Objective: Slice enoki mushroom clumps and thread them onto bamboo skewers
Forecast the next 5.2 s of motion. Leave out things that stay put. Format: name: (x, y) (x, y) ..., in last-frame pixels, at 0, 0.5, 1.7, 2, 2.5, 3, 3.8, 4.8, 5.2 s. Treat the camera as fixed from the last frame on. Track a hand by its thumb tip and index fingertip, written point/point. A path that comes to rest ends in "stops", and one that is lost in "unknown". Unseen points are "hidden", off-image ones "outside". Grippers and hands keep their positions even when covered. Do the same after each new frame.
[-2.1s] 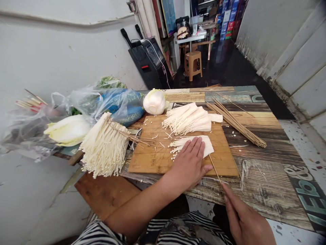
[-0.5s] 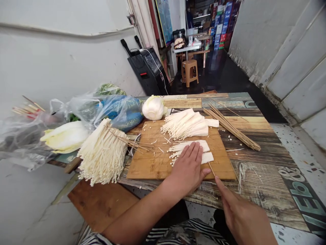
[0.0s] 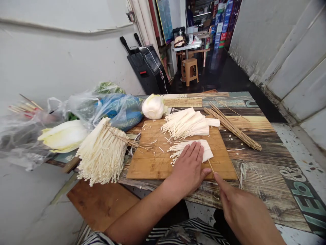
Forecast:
flat fan-shaped enoki slice: hidden hidden (197, 149) (197, 149) (196, 149) (196, 148) (195, 148) (231, 148) (205, 165)
thin bamboo skewer: (211, 167) (210, 167) (213, 167) (211, 165) (210, 164) (210, 164) (209, 161) (254, 170) (207, 181)
right hand: (226, 189)/(214, 174) (225, 190)/(214, 175) (229, 190)/(216, 175) (228, 186)/(215, 173) (226, 185)/(215, 172) (223, 185)/(214, 172) (218, 176)/(210, 165) (261, 190)/(255, 175) (216, 192)/(220, 195)

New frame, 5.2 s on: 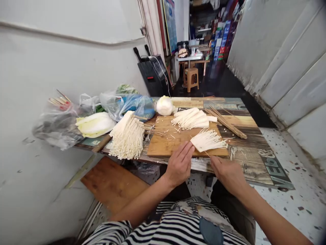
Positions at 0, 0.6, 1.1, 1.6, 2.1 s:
left hand: (190, 159)/(197, 147) (198, 161)/(200, 148) (196, 161)/(201, 150) (200, 160)/(202, 148) (201, 155)/(201, 149)
right hand: (214, 160)/(216, 163) (221, 171)/(209, 161) (221, 171)/(209, 161) (218, 170)/(207, 158) (219, 172)/(206, 157)

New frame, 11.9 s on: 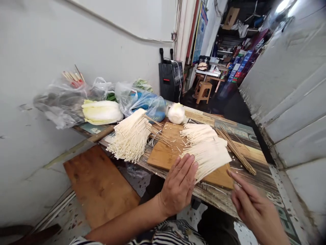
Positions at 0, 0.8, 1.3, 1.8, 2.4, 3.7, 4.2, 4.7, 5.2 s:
flat fan-shaped enoki slice: (208, 157) (201, 166) (209, 161) (169, 145) (132, 130) stops
thin bamboo skewer: (231, 168) (216, 184) hidden hidden (147, 116) hidden hidden hidden hidden
narrow enoki slice: hidden hidden hidden hidden hidden hidden hidden (196, 128) (198, 114)
left hand: (192, 179)/(197, 163) (211, 177)/(212, 163) (222, 188)/(210, 155) (68, 161)/(23, 141) (141, 168)/(138, 151) (203, 133)/(202, 126) (205, 132)/(203, 124) (205, 132)/(204, 127) (200, 114)/(202, 111)
right hand: (232, 186)/(227, 172) (219, 205)/(215, 188) unknown

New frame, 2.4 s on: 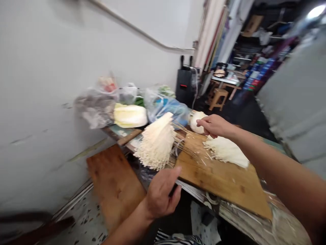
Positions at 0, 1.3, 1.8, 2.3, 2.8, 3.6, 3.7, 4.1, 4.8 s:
wide enoki slice: hidden (233, 143) (235, 143) (234, 142) (231, 144) (233, 159) (232, 177) (239, 178) (249, 182)
narrow enoki slice: hidden hidden hidden (235, 144) (248, 132) (321, 212) (300, 218) (260, 204) (283, 210)
left hand: (178, 185)/(181, 169) (234, 150)/(232, 142) (235, 149)/(232, 140) (235, 149)/(234, 143) (237, 131)/(238, 128) (255, 194)/(267, 186) (258, 207)/(264, 198) (265, 211)/(261, 203) (251, 207)/(252, 192)
right hand: (201, 123)/(204, 134) (232, 138)/(234, 143) (232, 141)/(233, 139) (235, 141)/(232, 138) (237, 145)/(235, 141) (248, 160)/(248, 153) (249, 176)/(249, 169) (269, 197)/(264, 189) (262, 209)/(255, 204)

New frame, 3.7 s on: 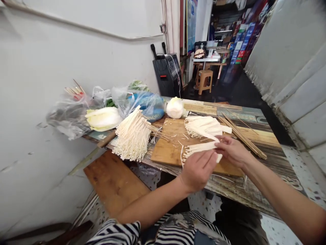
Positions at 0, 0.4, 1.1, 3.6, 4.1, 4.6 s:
wide enoki slice: (201, 147) (208, 146) (215, 147) (209, 149) stops
narrow enoki slice: (216, 159) (211, 161) (230, 160) (227, 163) stops
thin bamboo skewer: hidden hidden hidden (249, 221) (229, 218) (233, 189)
left hand: (214, 164)/(219, 156) (229, 167)/(229, 162) (216, 167)/(218, 155) (225, 175)/(223, 147) (223, 202)/(211, 198) (220, 166)/(216, 148)
right hand: (214, 142)/(215, 136) (235, 155)/(232, 150) (228, 167)/(224, 164) (267, 244)/outside outside/(234, 222) (245, 225)/(249, 203)

